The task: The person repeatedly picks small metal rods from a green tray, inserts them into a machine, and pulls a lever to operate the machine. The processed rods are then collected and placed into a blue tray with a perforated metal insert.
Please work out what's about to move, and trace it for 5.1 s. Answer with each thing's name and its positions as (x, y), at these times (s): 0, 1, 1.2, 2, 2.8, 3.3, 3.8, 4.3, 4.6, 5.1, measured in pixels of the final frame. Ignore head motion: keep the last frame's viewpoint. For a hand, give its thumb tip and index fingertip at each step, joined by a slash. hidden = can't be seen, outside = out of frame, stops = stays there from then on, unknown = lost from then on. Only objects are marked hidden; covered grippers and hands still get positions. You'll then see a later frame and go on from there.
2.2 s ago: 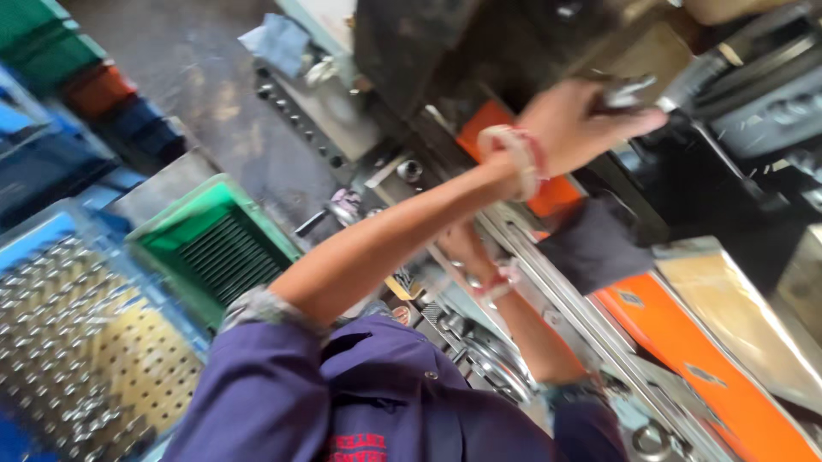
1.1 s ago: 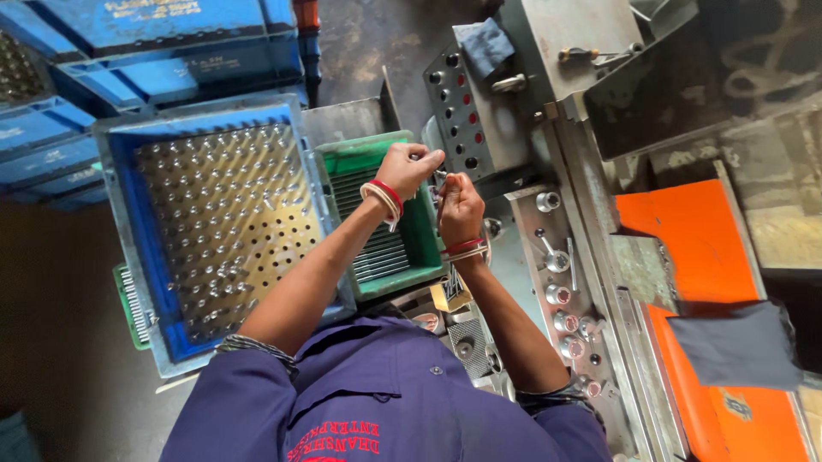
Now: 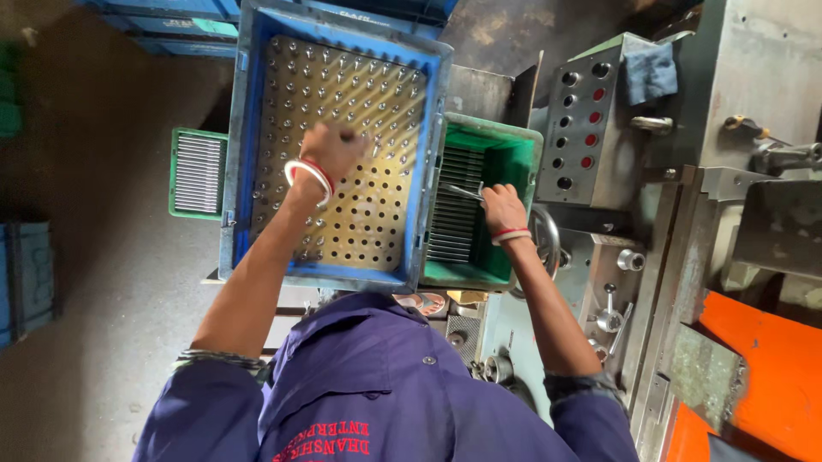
small hex key: (480, 189) (485, 190) (500, 212) (496, 226) (500, 194) (525, 249) (552, 307) (629, 370) (629, 363) hidden
metal driving dog clamp: (348, 135) hidden hidden hidden (457, 141) (532, 201) (580, 251) (570, 283) (565, 285) (579, 278)
small steel rod: (344, 141) (375, 136) (368, 139) (368, 136) hidden hidden hidden hidden hidden hidden
small steel rod: (464, 193) (489, 206) (502, 230) (503, 247) (473, 188) (535, 237) (553, 280) (504, 285) (474, 287) (515, 302)
left hand: (364, 136)/(356, 142) (401, 153)/(401, 156) (398, 153)/(399, 159) (396, 156)/(390, 159) (476, 155)/(447, 153) (538, 190)/(539, 206) (594, 245)/(602, 253) (599, 303)/(578, 303) (588, 310)/(557, 312) (593, 258)/(587, 266)
right hand: (481, 198)/(483, 195) (479, 205)/(483, 195) (491, 225)/(494, 218) (489, 241)/(493, 233) (484, 218)/(489, 203) (546, 270)/(550, 280) (533, 312)/(547, 312) (567, 354)/(576, 344) (561, 352)/(569, 346) (586, 346)/(551, 365)

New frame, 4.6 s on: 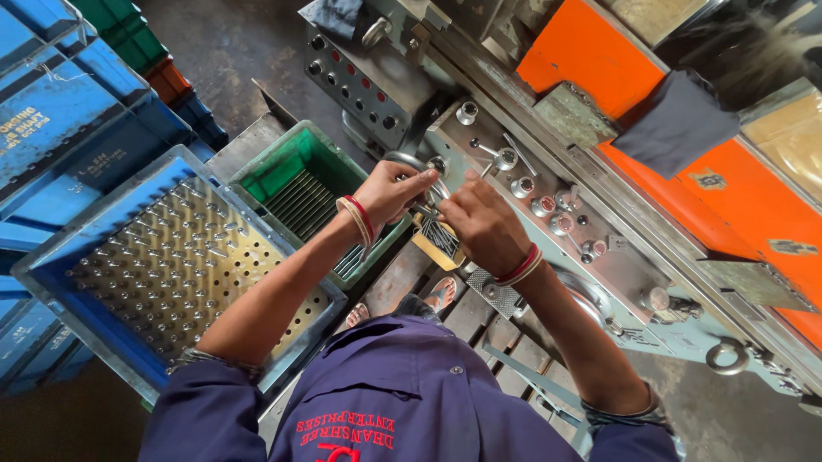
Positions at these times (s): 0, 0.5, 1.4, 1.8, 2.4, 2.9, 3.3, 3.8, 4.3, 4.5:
small hex key: (485, 171) hidden hidden hidden hidden hidden hidden hidden hidden outside
metal driving dog clamp: (408, 178) (416, 164) outside (769, 12) hidden hidden hidden hidden (716, 58) (727, 35)
metal driving dog clamp: hidden hidden hidden hidden (755, 29) (738, 36) (741, 33) (742, 31) hidden hidden
small steel rod: hidden hidden hidden hidden (789, 60) (775, 61) (773, 55) (772, 55) hidden hidden
small steel rod: (365, 248) (406, 224) (641, 21) (720, 96) (750, 106) (740, 107) (735, 107) (741, 104) (749, 101) (747, 67)
left hand: (435, 174)/(430, 198) (405, 145)/(410, 153) outside (810, 6)/(806, 7) (801, 15)/(795, 39) (786, 14)/(778, 34) (787, 20)/(779, 37) (769, 5)/(760, 27) (752, 35)/(750, 47) (750, 18)/(745, 38)
right hand: (448, 216)/(448, 207) (457, 194)/(463, 230) outside unknown

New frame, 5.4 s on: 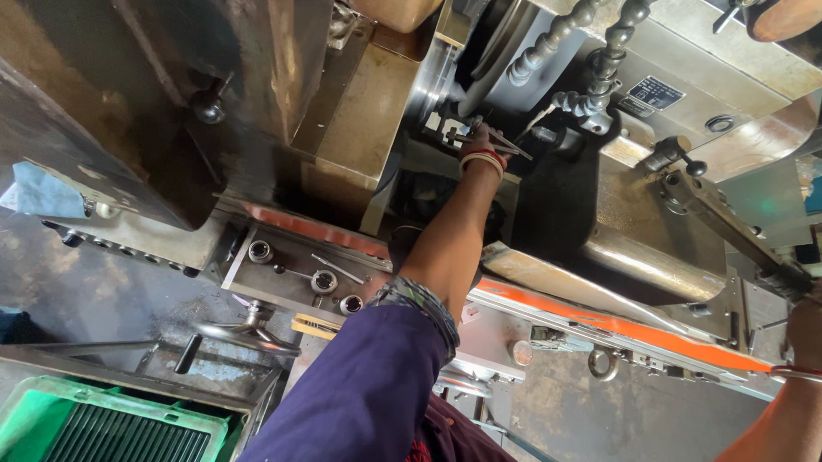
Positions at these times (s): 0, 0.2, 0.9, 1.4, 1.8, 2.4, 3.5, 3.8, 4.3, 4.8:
small hex key: (774, 323) (773, 325) (773, 326) hidden hidden hidden (55, 396) outside outside outside
metal driving dog clamp: (475, 124) (479, 112) (476, 104) (470, 102) (469, 105) hidden hidden hidden hidden hidden
metal driving dog clamp: (453, 136) (448, 129) (449, 123) (447, 127) (448, 129) (504, 113) (5, 425) (69, 451) outside outside
small steel rod: (495, 148) (492, 139) (494, 130) (491, 130) (490, 130) (498, 177) (8, 436) outside outside outside
small steel rod: (507, 144) (506, 134) (506, 123) (504, 121) (504, 123) hidden hidden hidden hidden hidden
left hand: (480, 109)/(484, 111) (484, 104)/(485, 106) (480, 92)/(481, 93) (476, 98)/(476, 96) (472, 94)/(473, 92) (529, 124)/(534, 102) outside/(20, 407) (67, 426)/(77, 448) outside outside
right hand: (797, 273)/(814, 273) (804, 276)/(806, 279) (782, 285)/(798, 299) unknown

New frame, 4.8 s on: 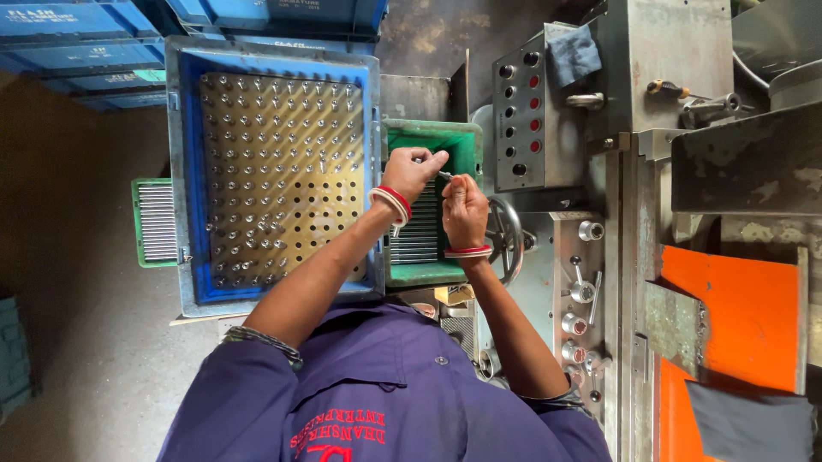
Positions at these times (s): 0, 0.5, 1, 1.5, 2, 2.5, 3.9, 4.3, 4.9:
small hex key: (448, 177) hidden hidden hidden hidden hidden (533, 308) (536, 297) hidden
metal driving dog clamp: (425, 163) (412, 165) (392, 165) (370, 166) (346, 167) (455, 205) (518, 274) (526, 256) (454, 193)
small steel rod: hidden hidden hidden hidden (395, 188) (489, 235) (437, 300) (454, 293) (414, 225)
left hand: (447, 151)/(435, 173) (427, 147)/(425, 169) (296, 161)/(296, 157) (299, 164)/(293, 162) (369, 170)/(361, 181) (464, 185)/(471, 198) (539, 273)/(521, 284) (554, 269)/(534, 277) (469, 186)/(468, 190)
right hand: (456, 177)/(445, 194) (434, 192)/(430, 194) (418, 182)/(415, 178) (432, 187)/(433, 185) (424, 199)/(416, 200) (517, 267)/(519, 275) (529, 322)/(526, 321) (534, 309)/(517, 335) outside

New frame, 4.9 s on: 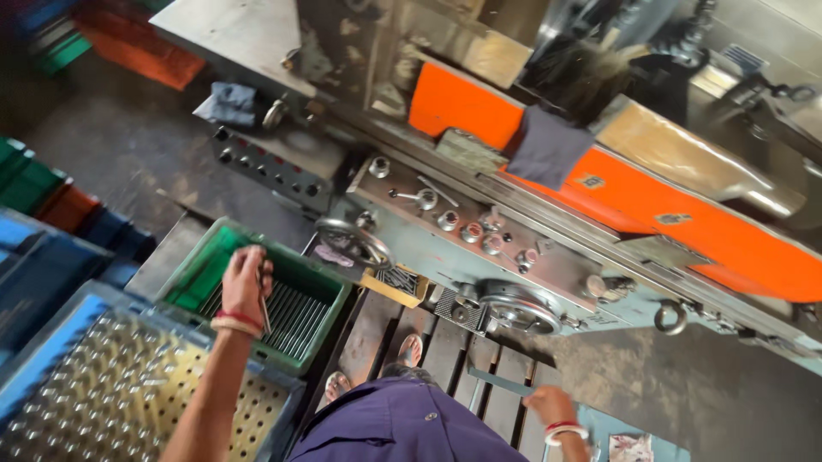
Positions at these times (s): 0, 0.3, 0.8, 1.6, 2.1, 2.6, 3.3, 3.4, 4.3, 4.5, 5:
machine lever with dark grip: hidden (815, 149) (812, 157) (808, 159) (810, 165) (808, 175) (807, 176) (807, 175) (802, 173) (817, 169) (821, 177)
metal driving dog clamp: hidden hidden hidden hidden (574, 48) (572, 55) (574, 53) (576, 53) (568, 56) (558, 80) (553, 67)
metal driving dog clamp: (257, 263) (399, 56) (586, 28) hidden hidden hidden hidden hidden hidden (589, 55) (575, 48)
small steel rod: hidden hidden hidden hidden (609, 62) (607, 70) (606, 67) (605, 66) (590, 75) stops
small steel rod: (265, 312) (389, 227) (577, 99) (593, 102) (603, 104) (598, 105) (597, 104) (595, 105) (607, 99) (603, 94) (592, 71)
left hand: (257, 247)/(262, 249) (411, 62)/(414, 64) (613, 28)/(611, 27) (604, 99)/(601, 101) (625, 32)/(620, 52) (611, 29)/(608, 47) (605, 34)/(608, 51) (604, 34)/(610, 48) (585, 34)/(588, 47) (582, 45)/(587, 62) (579, 41)/(582, 57)
right hand: (524, 388)/(529, 394) (706, 293)/(721, 292) outside outside outside outside outside outside outside outside outside

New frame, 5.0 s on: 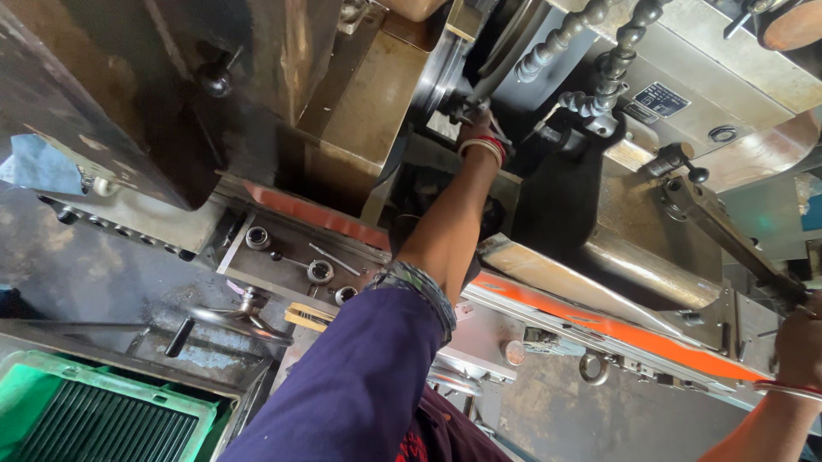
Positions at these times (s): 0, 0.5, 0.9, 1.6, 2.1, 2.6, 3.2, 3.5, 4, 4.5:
small hex key: (767, 334) hidden hidden (757, 340) (770, 329) (680, 319) hidden hidden hidden (43, 415)
metal driving dog clamp: (457, 115) (456, 118) (456, 118) (453, 114) (454, 115) (482, 96) (334, 211) (200, 295) (14, 397) (8, 419)
metal driving dog clamp: (477, 103) (477, 97) (478, 96) (481, 100) (482, 97) (464, 112) (424, 145) (424, 145) hidden hidden
small steel rod: (498, 124) (497, 122) (497, 122) (495, 120) (496, 120) (498, 158) (328, 223) (264, 287) (163, 387) outside
small steel rod: (498, 131) (511, 116) (513, 116) (512, 117) (515, 118) (514, 124) (514, 124) (514, 124) hidden hidden
left hand: (484, 88)/(491, 104) (484, 91)/(484, 89) (480, 87)/(483, 86) (480, 86)/(481, 85) (479, 82)/(480, 80) (509, 109)/(513, 95) (366, 242)/(344, 244) (237, 310)/(230, 287) (11, 387)/(14, 380) (8, 391)/(34, 407)

